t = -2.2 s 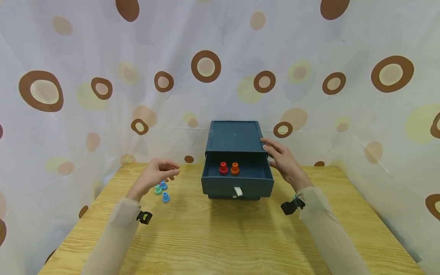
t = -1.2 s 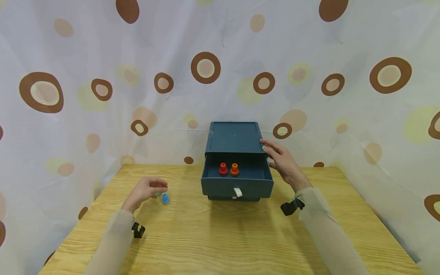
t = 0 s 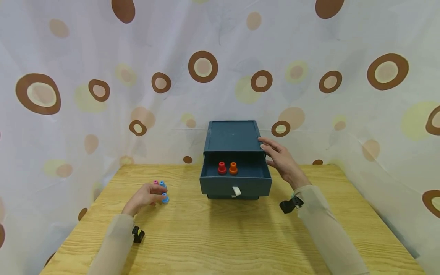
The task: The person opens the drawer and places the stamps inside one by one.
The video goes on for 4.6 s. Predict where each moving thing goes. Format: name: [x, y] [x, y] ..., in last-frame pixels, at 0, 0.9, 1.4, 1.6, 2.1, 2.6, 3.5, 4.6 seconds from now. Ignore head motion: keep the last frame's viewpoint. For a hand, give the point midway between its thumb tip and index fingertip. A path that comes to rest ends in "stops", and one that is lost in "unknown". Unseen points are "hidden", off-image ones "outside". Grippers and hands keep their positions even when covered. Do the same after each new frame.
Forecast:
light blue stamp: [166, 199] [166, 198] [166, 194] [167, 188] [170, 177] [177, 169] [192, 157] [219, 151]
left hand: [174, 191] [175, 193] [175, 189] [176, 183] [179, 171] [186, 166] [200, 154] [227, 151]

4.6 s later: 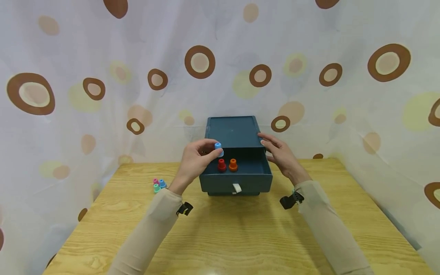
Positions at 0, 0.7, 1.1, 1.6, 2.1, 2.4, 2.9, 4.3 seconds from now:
light blue stamp: [219, 149] [233, 153] [239, 153] [244, 157] [246, 161] [246, 163] [253, 173] hidden
left hand: [226, 148] [240, 152] [245, 151] [251, 154] [252, 158] [252, 159] [251, 156] [232, 155]

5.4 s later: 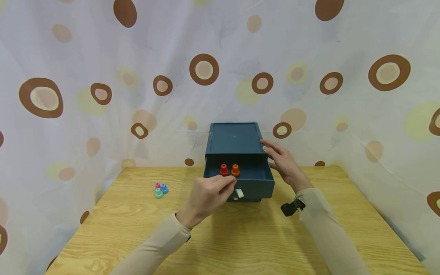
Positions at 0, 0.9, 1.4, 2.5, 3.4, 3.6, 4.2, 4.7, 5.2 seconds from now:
dark blue top drawer with white tab: [239, 183] [239, 181] [239, 178] [238, 167] [236, 161] stops
left hand: [240, 181] [248, 194] [248, 191] [247, 176] [245, 167] [245, 165] [245, 165] [242, 165] [237, 171]

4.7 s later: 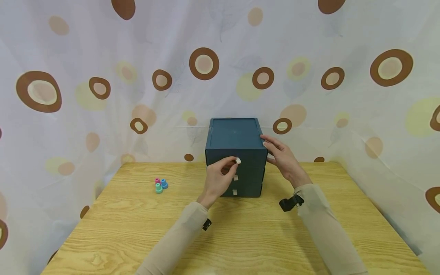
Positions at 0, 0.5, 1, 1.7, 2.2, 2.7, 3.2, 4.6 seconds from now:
dark blue middle drawer with white tab: [239, 175] [239, 175] [239, 175] [238, 175] [238, 176] [237, 179] [237, 181] [237, 191]
left hand: [242, 161] [237, 167] [235, 173] [242, 175] [242, 176] [242, 182] [243, 187] [243, 200]

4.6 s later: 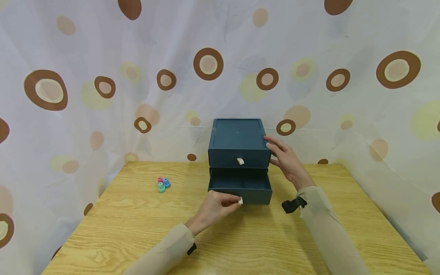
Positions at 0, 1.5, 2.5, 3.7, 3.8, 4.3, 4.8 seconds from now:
left hand: [245, 201] [237, 201] [209, 191] [182, 187] [180, 188] [167, 186] [167, 181]

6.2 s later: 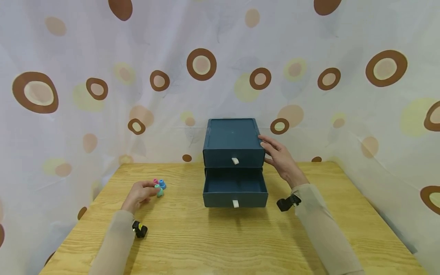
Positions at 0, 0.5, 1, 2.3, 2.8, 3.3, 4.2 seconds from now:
mint green stamp: [159, 191] [162, 184] [168, 179] [196, 171] [206, 168] [216, 169] [225, 180]
left hand: [167, 186] [170, 178] [177, 173] [204, 166] [212, 164] [223, 167] [232, 176]

